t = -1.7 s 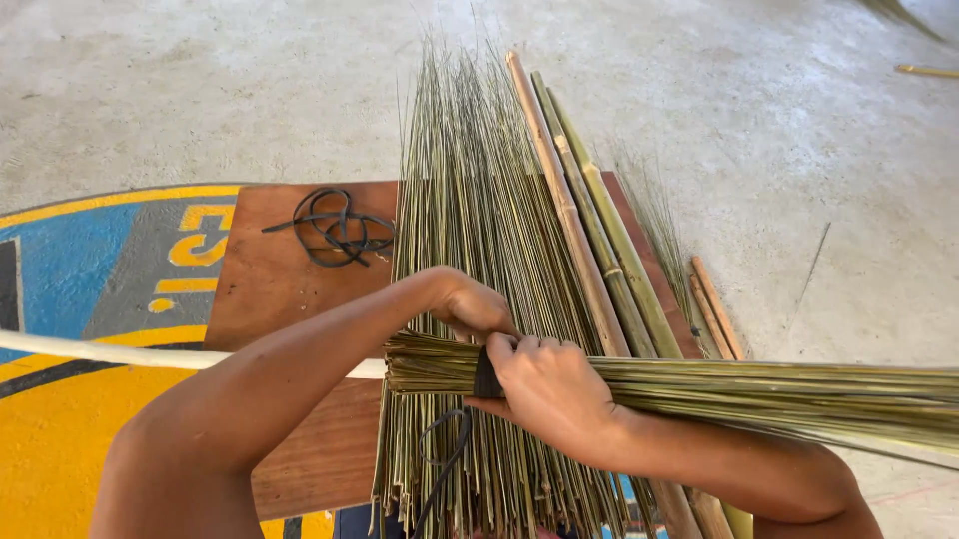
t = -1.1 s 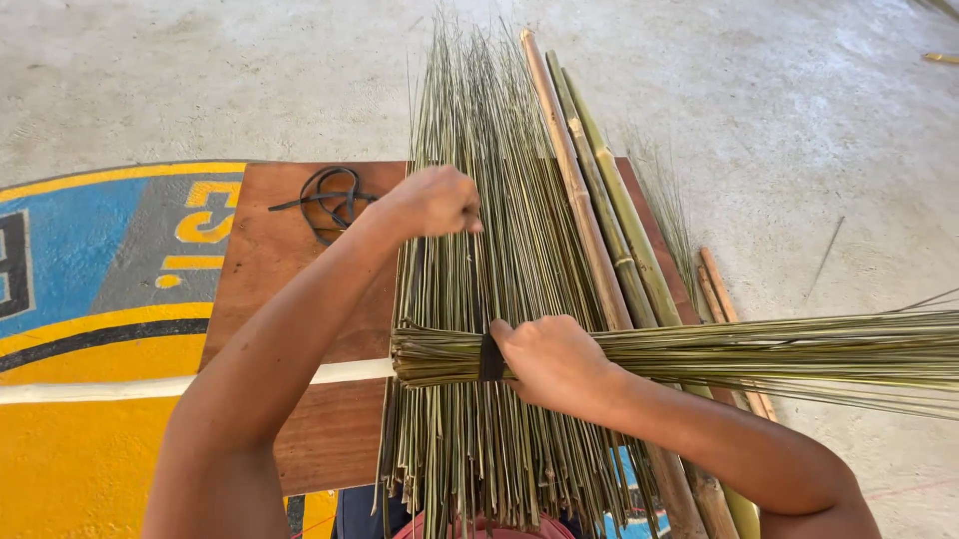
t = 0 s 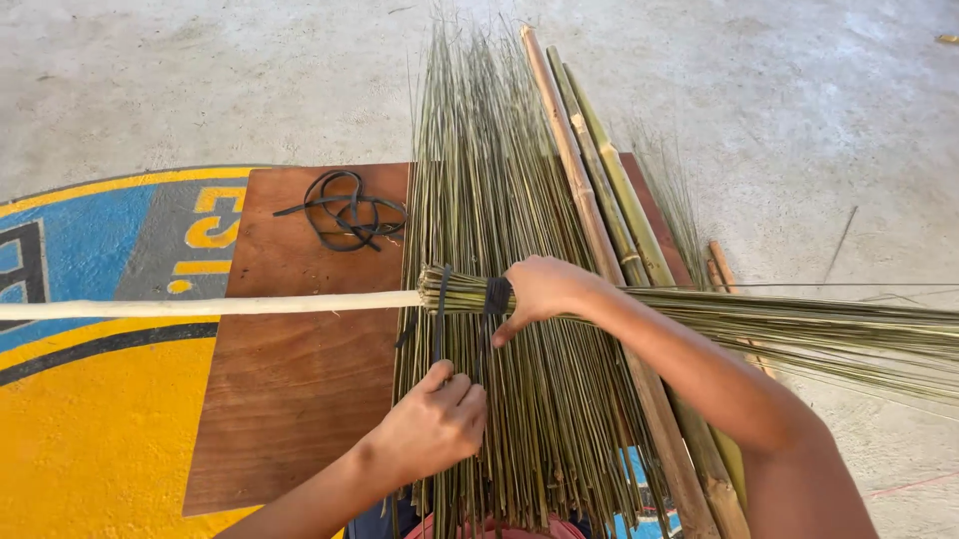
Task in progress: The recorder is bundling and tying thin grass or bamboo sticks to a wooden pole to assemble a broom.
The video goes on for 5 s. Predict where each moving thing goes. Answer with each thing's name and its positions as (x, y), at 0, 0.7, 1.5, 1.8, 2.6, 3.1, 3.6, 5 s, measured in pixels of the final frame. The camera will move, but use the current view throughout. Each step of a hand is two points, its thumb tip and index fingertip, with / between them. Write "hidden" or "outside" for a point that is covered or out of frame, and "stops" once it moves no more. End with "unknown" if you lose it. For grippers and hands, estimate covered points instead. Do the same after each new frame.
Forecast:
grass broom with pale wooden pole: (465, 293) (464, 301) (464, 390) (461, 402) (441, 374) (436, 306) (447, 277) (438, 325)
black rubber binding strip: (494, 298) (496, 304) (505, 394) (502, 402) (482, 368) (468, 304) (472, 284) (480, 333)
left hand: (461, 423)/(454, 419) (352, 433)/(332, 434) (521, 353)/(526, 360) (495, 378)/(495, 388) (491, 255)/(477, 246) (483, 224)/(482, 227) (461, 383)/(455, 384) (498, 247)/(500, 260)
right hand: (500, 349)/(523, 307) (478, 331)/(532, 321) (496, 423)/(535, 381) (496, 436)/(533, 390) (497, 402)/(517, 363) (498, 324)/(497, 310) (498, 296)/(506, 288) (476, 375)/(520, 334)

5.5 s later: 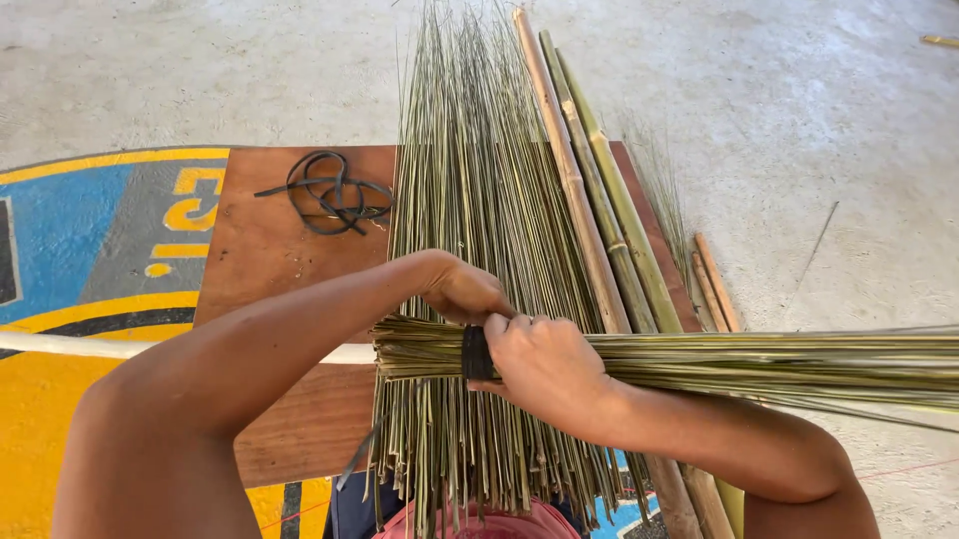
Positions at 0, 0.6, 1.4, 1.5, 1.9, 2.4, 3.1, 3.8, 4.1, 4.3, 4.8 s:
grass broom with pale wooden pole: (435, 350) (429, 348) (451, 250) (452, 251) (443, 273) (442, 278) (448, 335) (444, 354) (434, 349) (443, 309) (447, 279)
black rubber binding strip: (477, 352) (473, 346) (482, 263) (483, 265) (479, 280) (478, 289) (486, 342) (483, 358) (476, 354) (484, 309) (484, 285)
left hand: (515, 317)/(508, 339) (499, 188)/(476, 189) (478, 364)/(466, 365) (470, 382)/(458, 382) (464, 363)/(456, 363) (406, 456)/(378, 459) (512, 314)/(506, 327) (478, 186)/(457, 187) (490, 149)/(474, 151) (499, 224)/(498, 228) (459, 389)/(450, 387)
right hand: (474, 389)/(514, 343) (510, 357)/(509, 336) (493, 280)/(510, 263) (497, 291)/(508, 255) (475, 310)/(502, 295) (471, 324)/(509, 295) (496, 369)/(517, 332) (505, 387)/(517, 355) (506, 374)/(506, 347) (503, 319)/(509, 306) (485, 315)/(509, 306)

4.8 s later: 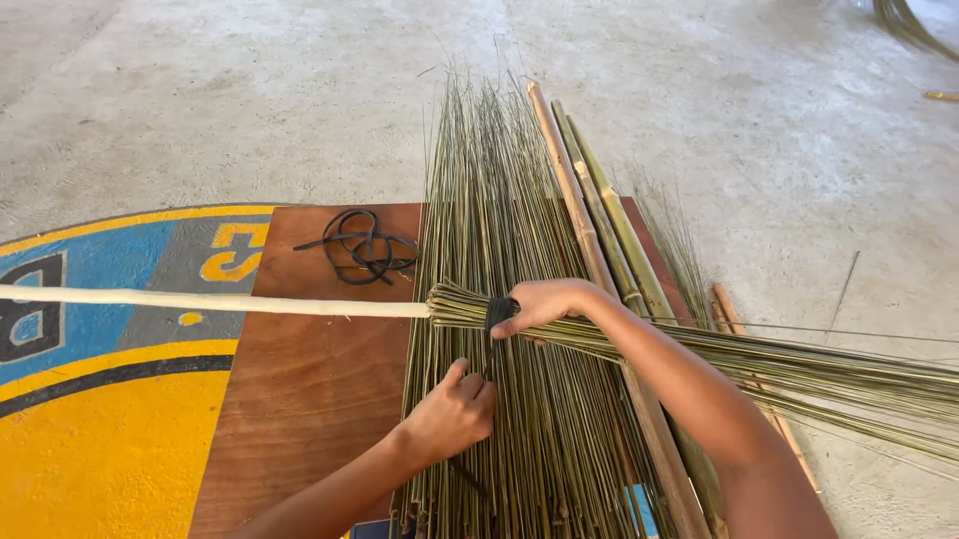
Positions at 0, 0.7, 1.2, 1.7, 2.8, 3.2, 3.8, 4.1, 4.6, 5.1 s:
grass broom with pale wooden pole: (465, 308) (471, 317) (453, 364) (457, 354) (472, 302) (461, 298) (459, 299) (470, 346) (473, 381) (465, 395)
black rubber binding strip: (499, 314) (505, 326) (492, 372) (495, 360) (507, 296) (495, 304) (493, 301) (509, 354) (518, 382) (510, 397)
left hand: (475, 416)/(467, 414) (478, 382)/(454, 365) (553, 335)/(531, 359) (487, 277)/(477, 275) (492, 309)/(489, 306) (469, 423)/(464, 417) (493, 509)/(471, 490) (515, 249)/(506, 269) (505, 333)/(501, 339) (472, 170)/(454, 170)
right hand: (501, 343)/(524, 335) (498, 362)/(521, 337) (498, 397)/(518, 352) (500, 391)/(519, 350) (519, 317)/(520, 306) (511, 337)/(518, 317) (484, 332)/(519, 315) (499, 385)/(529, 347) (514, 409)/(544, 366) (502, 435)/(531, 381)

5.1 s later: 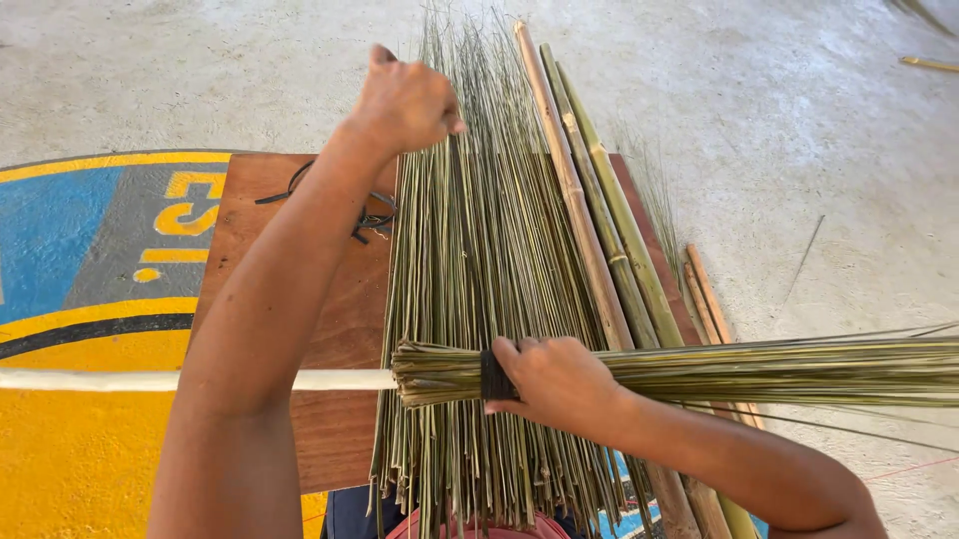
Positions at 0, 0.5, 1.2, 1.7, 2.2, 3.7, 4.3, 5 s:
grass broom with pale wooden pole: (451, 374) (457, 324) (444, 285) (438, 341) (446, 349) (441, 248) (415, 317) (433, 296)
black rubber binding strip: (496, 374) (490, 340) (481, 288) (481, 347) (490, 349) (483, 263) (463, 314) (468, 300)
left hand: (462, 133)/(442, 132) (507, 278)/(492, 271) (461, 397)/(457, 390) (502, 295)/(509, 311) (468, 285)/(461, 290) (440, 349)/(439, 359) (445, 254)/(448, 263) (455, 276)/(449, 269)
right hand: (489, 415)/(519, 360) (487, 343)/(498, 316) (466, 322)/(512, 303) (475, 370)/(511, 337) (486, 378)/(518, 340) (466, 278)/(500, 294) (451, 360)/(470, 322) (448, 323)/(474, 280)

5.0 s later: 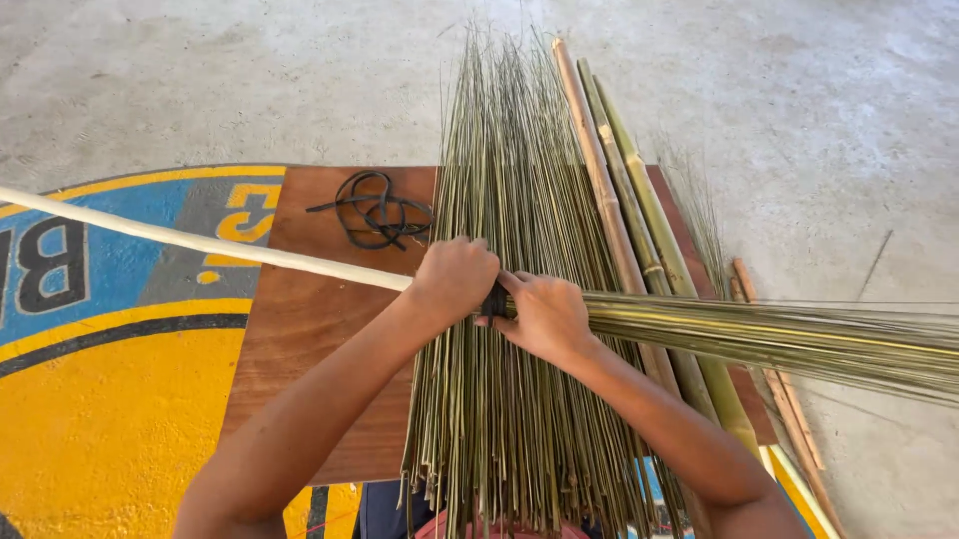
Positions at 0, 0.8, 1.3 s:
grass broom with pale wooden pole: (462, 295) (451, 279) (452, 278)
left hand: (483, 276)/(477, 269) (465, 285)/(459, 287) (464, 293)/(462, 293)
right hand: (476, 321)/(502, 279) (468, 314)/(501, 286) (479, 298)/(493, 289)

